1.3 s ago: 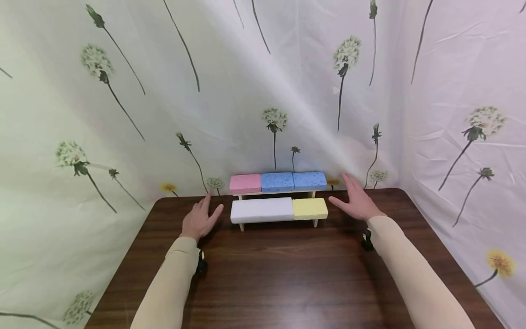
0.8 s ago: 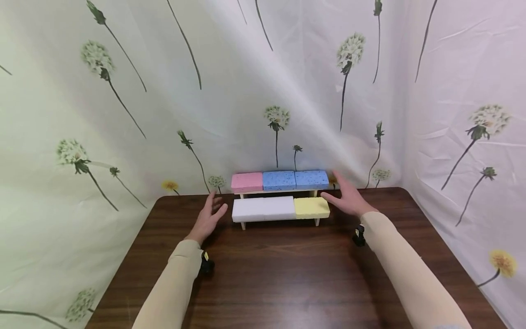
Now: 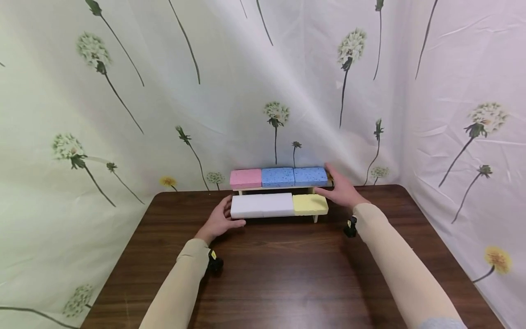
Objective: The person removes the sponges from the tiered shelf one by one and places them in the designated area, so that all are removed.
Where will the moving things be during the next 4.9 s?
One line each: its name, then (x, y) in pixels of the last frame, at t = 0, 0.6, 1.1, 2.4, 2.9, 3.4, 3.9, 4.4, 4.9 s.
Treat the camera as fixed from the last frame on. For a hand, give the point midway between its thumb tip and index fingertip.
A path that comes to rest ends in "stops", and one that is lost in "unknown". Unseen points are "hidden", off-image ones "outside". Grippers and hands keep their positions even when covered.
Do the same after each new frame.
blue sponge: (311, 176) (311, 176) (311, 176) (315, 175) (324, 177) (333, 178) (344, 180) (348, 185) (349, 193)
right hand: (309, 176) (308, 177) (309, 176) (314, 174) (322, 176) (333, 177) (342, 180) (347, 185) (348, 193)

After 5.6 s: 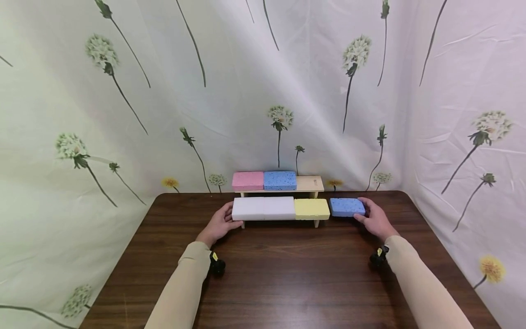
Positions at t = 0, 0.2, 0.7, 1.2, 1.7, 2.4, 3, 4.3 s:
right hand: (346, 206) (345, 207) (345, 210) (344, 210) (344, 210) (343, 203) (333, 191) (304, 184)

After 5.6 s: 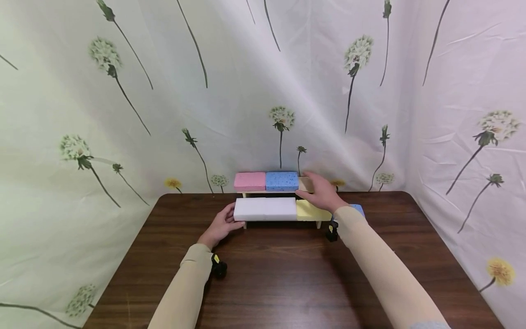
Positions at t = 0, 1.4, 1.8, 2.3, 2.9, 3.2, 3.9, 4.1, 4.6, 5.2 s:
blue sponge: (282, 181) (282, 181) (282, 181) (283, 181) (285, 180) (288, 180) (292, 181) (294, 182) (300, 183) (306, 183)
right hand: (289, 181) (282, 180) (282, 180) (282, 179) (285, 179) (287, 179) (291, 181) (294, 181) (300, 182) (306, 183)

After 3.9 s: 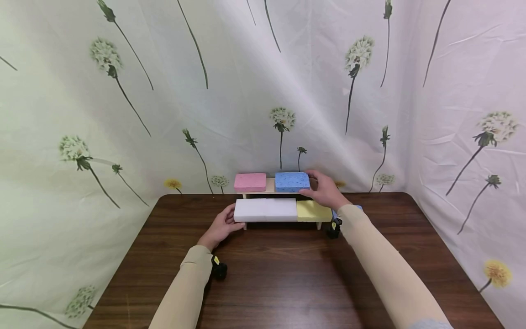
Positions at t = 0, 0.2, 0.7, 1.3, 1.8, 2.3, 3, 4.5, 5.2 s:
blue sponge: (292, 182) (294, 182) (301, 184) (307, 184) (311, 183) (317, 183) (331, 184) (353, 190) (364, 197)
right hand: (291, 181) (294, 182) (300, 183) (306, 183) (310, 183) (316, 184) (330, 186) (353, 191) (363, 198)

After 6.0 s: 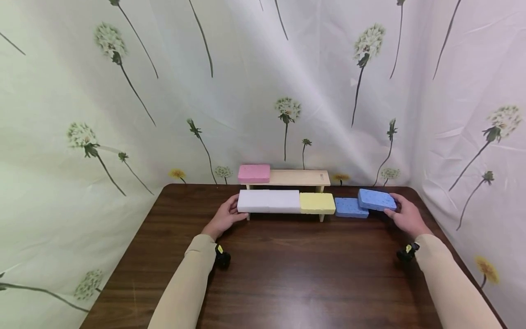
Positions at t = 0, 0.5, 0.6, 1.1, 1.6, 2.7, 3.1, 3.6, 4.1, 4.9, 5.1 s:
blue sponge: (376, 199) (385, 202) (387, 204) (388, 209) stops
right hand: (376, 202) (385, 203) (386, 204) (387, 208) (386, 209) (384, 209) (384, 209) (377, 197) (356, 188) (327, 180) (320, 179)

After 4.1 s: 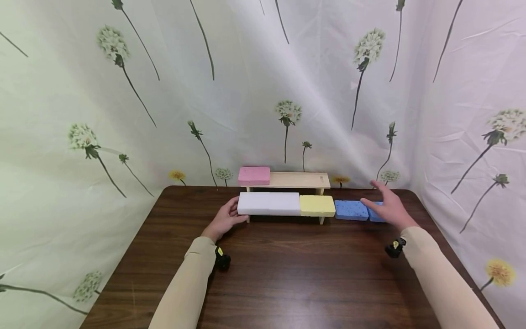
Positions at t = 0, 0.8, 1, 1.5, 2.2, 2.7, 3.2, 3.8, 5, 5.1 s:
right hand: (356, 190) (327, 182) (321, 181) (303, 179) (286, 179) (275, 179) (267, 178) (260, 177) (252, 179) (252, 178)

